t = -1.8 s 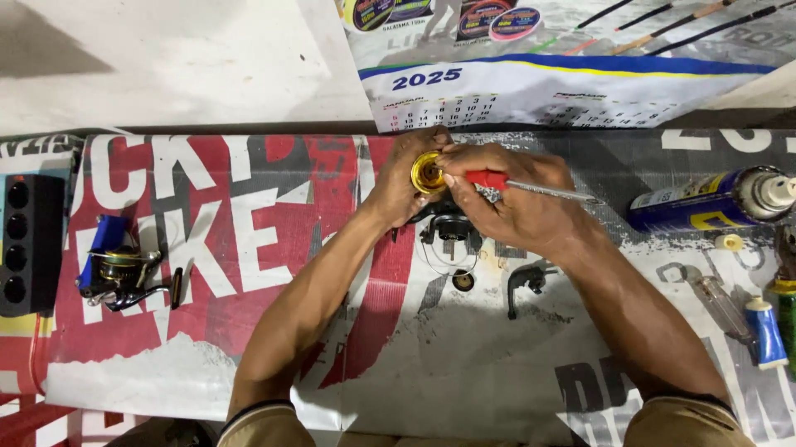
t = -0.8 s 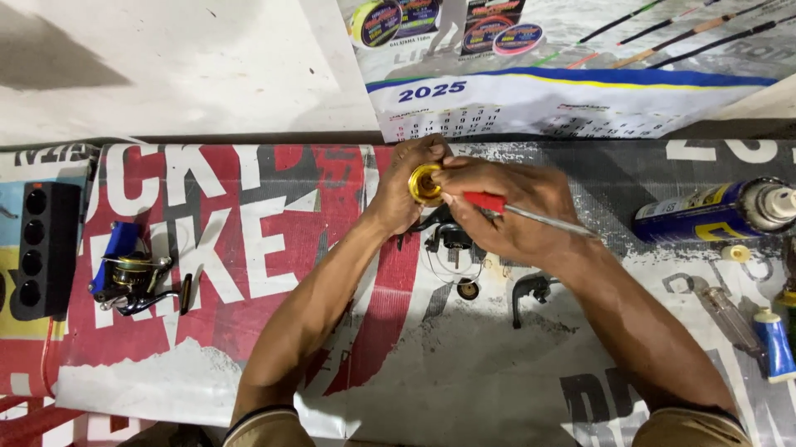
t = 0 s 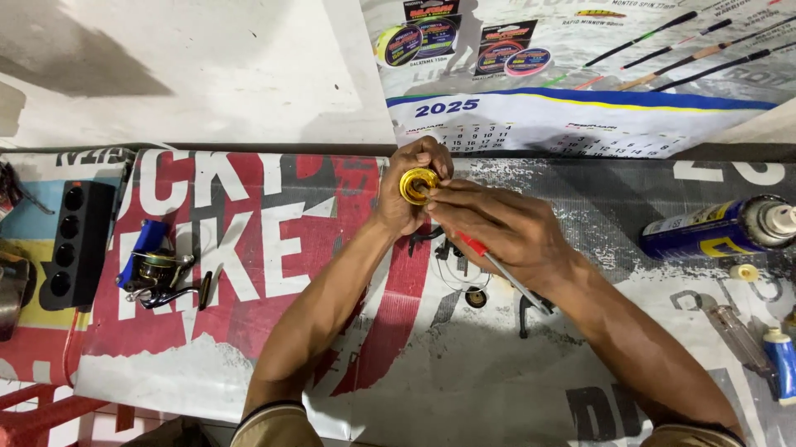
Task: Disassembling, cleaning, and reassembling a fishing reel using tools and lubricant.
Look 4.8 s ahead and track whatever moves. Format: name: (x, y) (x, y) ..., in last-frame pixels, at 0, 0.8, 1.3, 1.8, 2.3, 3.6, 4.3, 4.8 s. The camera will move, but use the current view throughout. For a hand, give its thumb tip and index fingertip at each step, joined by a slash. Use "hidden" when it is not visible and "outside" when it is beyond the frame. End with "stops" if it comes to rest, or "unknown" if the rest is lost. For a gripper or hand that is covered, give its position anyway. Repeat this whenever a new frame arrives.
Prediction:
gold reel spool: (418, 186) (430, 189) (431, 192) (435, 193) (437, 193) (426, 191) (429, 190) (433, 186)
red-grip screwdriver: (480, 250) (491, 245) (487, 251) (490, 245) (491, 245) (484, 243) (505, 193) (498, 209)
left hand: (424, 154)/(436, 169) (437, 157)/(445, 174) (440, 163)/(446, 178) (443, 164)/(451, 180) (445, 163)/(449, 179) (435, 162)/(444, 175) (433, 157)/(443, 171) (429, 156)/(441, 167)
right hand: (442, 224)/(427, 217) (451, 217)/(439, 213) (451, 222)/(435, 221) (458, 214)/(439, 213) (464, 215)/(451, 211) (450, 217)/(437, 215) (460, 193)/(467, 186) (467, 198)/(472, 194)

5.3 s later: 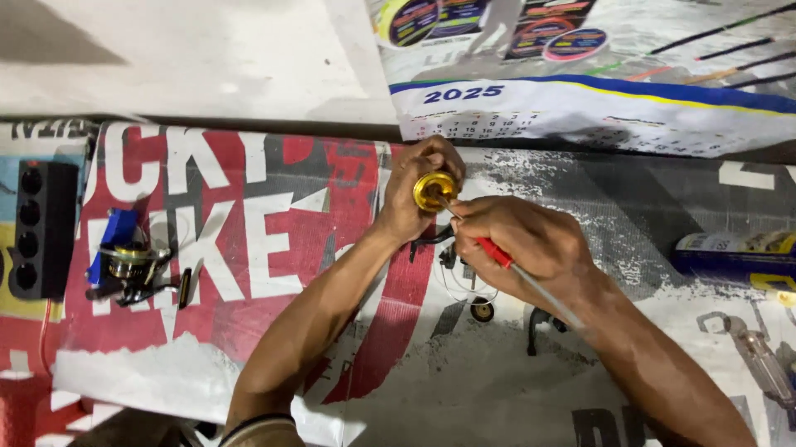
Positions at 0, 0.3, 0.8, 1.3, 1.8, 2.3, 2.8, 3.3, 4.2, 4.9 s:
gold reel spool: (434, 192) (441, 198) (364, 244) (364, 241) (371, 242) (371, 241) (373, 244) (387, 247) stops
red-grip screwdriver: (500, 256) (501, 266) (421, 309) (401, 301) (414, 289) (410, 289) (421, 294) (440, 301) (446, 305) (441, 309)
left hand: (440, 161)/(451, 178) (445, 167)/(461, 180) (367, 214)/(382, 228) (366, 209)/(382, 224) (371, 212)/(385, 223) (374, 210)/(386, 223) (376, 213)/(392, 224) (389, 218)/(405, 228) stops
right hand: (483, 224)/(492, 232) (455, 236)/(466, 241) (372, 278)/(385, 300) (357, 273)/(367, 293) (373, 275)/(383, 284) (362, 269)/(372, 277) (378, 272)/(390, 283) (393, 275)/(403, 287) (411, 273)/(420, 292) (406, 279)/(425, 299)

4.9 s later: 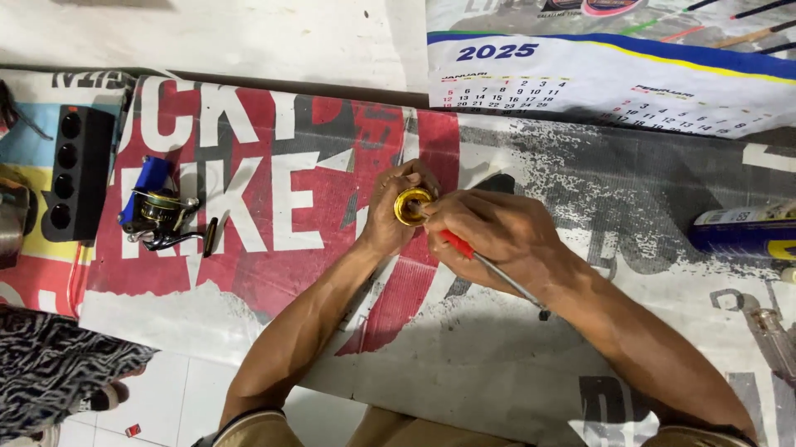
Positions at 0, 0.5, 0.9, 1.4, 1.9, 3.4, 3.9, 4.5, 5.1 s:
gold reel spool: (413, 206) (446, 200) (488, 190) (486, 186) (493, 199) (500, 191) (523, 213) (517, 208) (508, 212)
red-grip screwdriver: (465, 250) (569, 272) (577, 253) (580, 239) (705, 266) hidden hidden hidden hidden
crumpled white tissue: hidden hidden hidden hidden hidden (565, 241) (551, 216) (536, 217) (520, 196)
left hand: (418, 177)/(430, 191) (453, 167)/(462, 188) (504, 157)/(510, 176) (499, 155)/(507, 172) (513, 169)/(517, 196) (504, 155)/(521, 183) (532, 183)/(537, 202) (520, 173)/(522, 186) (507, 178)/(514, 187)
right hand: (433, 221)/(451, 239) (511, 264)/(506, 247) (533, 227)/(539, 221) (543, 210)/(549, 211) (648, 258)/(639, 243) (571, 263)/(586, 221) (575, 264)/(561, 248) (555, 218)/(574, 200) (556, 220)/(525, 215)

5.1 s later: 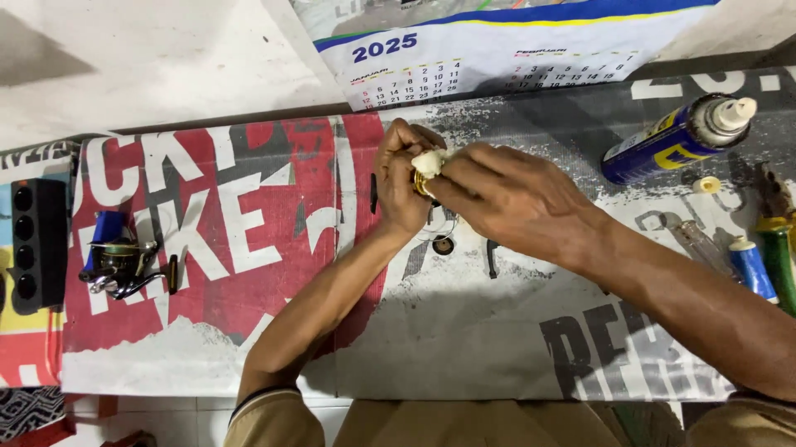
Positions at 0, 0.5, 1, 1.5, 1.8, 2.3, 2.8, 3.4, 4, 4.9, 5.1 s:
gold reel spool: (422, 180) (409, 162) (414, 176) (405, 172) (402, 169) (420, 171) (424, 182) (419, 180) (418, 172) (496, 155) (513, 154)
red-grip screwdriver: hidden hidden hidden hidden hidden hidden (559, 216) (518, 199) (490, 182) (600, 171) (587, 190)
crumpled white tissue: (429, 164) (461, 146) (456, 152) (456, 176) (465, 171) (449, 186) hidden hidden hidden hidden hidden
left hand: (411, 150)/(422, 158) (401, 133)/(415, 143) (413, 139)/(427, 163) (398, 142)/(420, 162) (392, 138)/(413, 160) (413, 152)/(436, 165) (417, 155)/(439, 167) (410, 154)/(433, 158) (409, 147)/(425, 151) (476, 106)/(516, 148) (489, 108)/(525, 143)
right hand: (468, 179)/(436, 179) (484, 160)/(478, 120) (456, 181)/(453, 165) (472, 173)/(460, 147) (492, 172)/(474, 147) (460, 203)/(460, 166) (558, 229)/(564, 224) (512, 207)/(496, 184) (480, 189)/(470, 172) (587, 201)/(615, 104) (592, 217)/(569, 165)

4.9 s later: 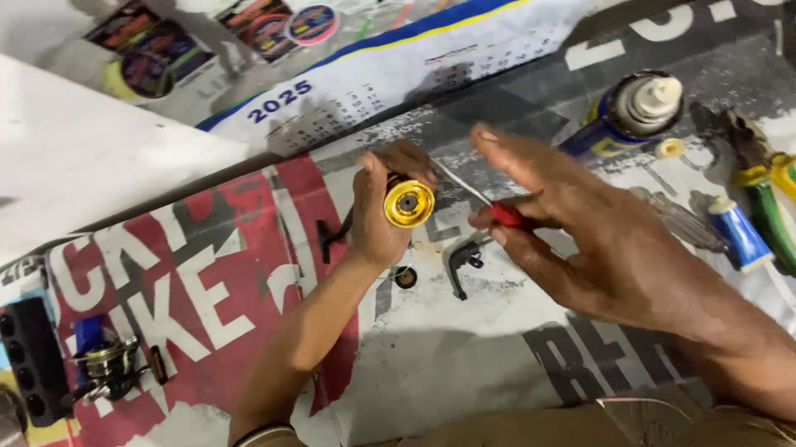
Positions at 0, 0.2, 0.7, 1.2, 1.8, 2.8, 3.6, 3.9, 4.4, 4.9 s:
gold reel spool: (408, 204) (432, 191) (444, 185) (434, 184) (432, 192) (434, 189) (430, 188) (414, 194) (426, 194) (429, 193)
left hand: (368, 163)/(431, 186) (389, 154)/(445, 172) (406, 157)/(454, 164) (393, 162)/(438, 162) (389, 154)/(444, 174) (393, 158)/(446, 173) (389, 171)/(432, 170) (357, 162)/(425, 179) (367, 157)/(445, 178) (394, 192)/(442, 174)
right hand: (508, 240)/(493, 150) (525, 247)/(485, 199) (505, 210)/(480, 187) (486, 210)/(466, 195) (478, 206)/(457, 190) (487, 212)/(467, 198) (486, 226)/(463, 206) (494, 220)/(473, 191) (498, 224)/(462, 211) (499, 212)/(468, 197)

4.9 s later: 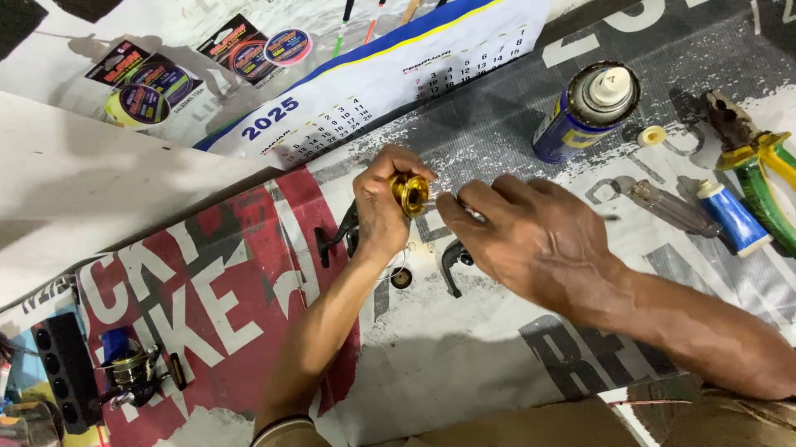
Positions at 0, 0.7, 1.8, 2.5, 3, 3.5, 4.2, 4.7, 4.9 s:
gold reel spool: (412, 194) (381, 191) (406, 176) (401, 172) (400, 179) (402, 184) (398, 182) stops
red-grip screwdriver: (479, 217) (521, 199) (563, 243) stops
blue and yellow lubricant spray can: (585, 114) (585, 114) (475, 184) (449, 178) (468, 174) (609, 114) (620, 109) (773, 28) (774, 26)
left hand: (374, 194)/(426, 175) (314, 156)/(392, 172) (348, 141)/(417, 158) (350, 140)/(405, 130) (346, 141)/(410, 163) (350, 141)/(405, 167) (343, 139)/(407, 168) stops
right hand: (480, 208)/(449, 195) (506, 195)/(504, 182) (472, 217)/(434, 166) (448, 211)/(403, 157) (460, 195)/(427, 142) (580, 124)/(668, 7) (592, 131)/(698, 5) (730, 20)/outside (718, 34)/outside

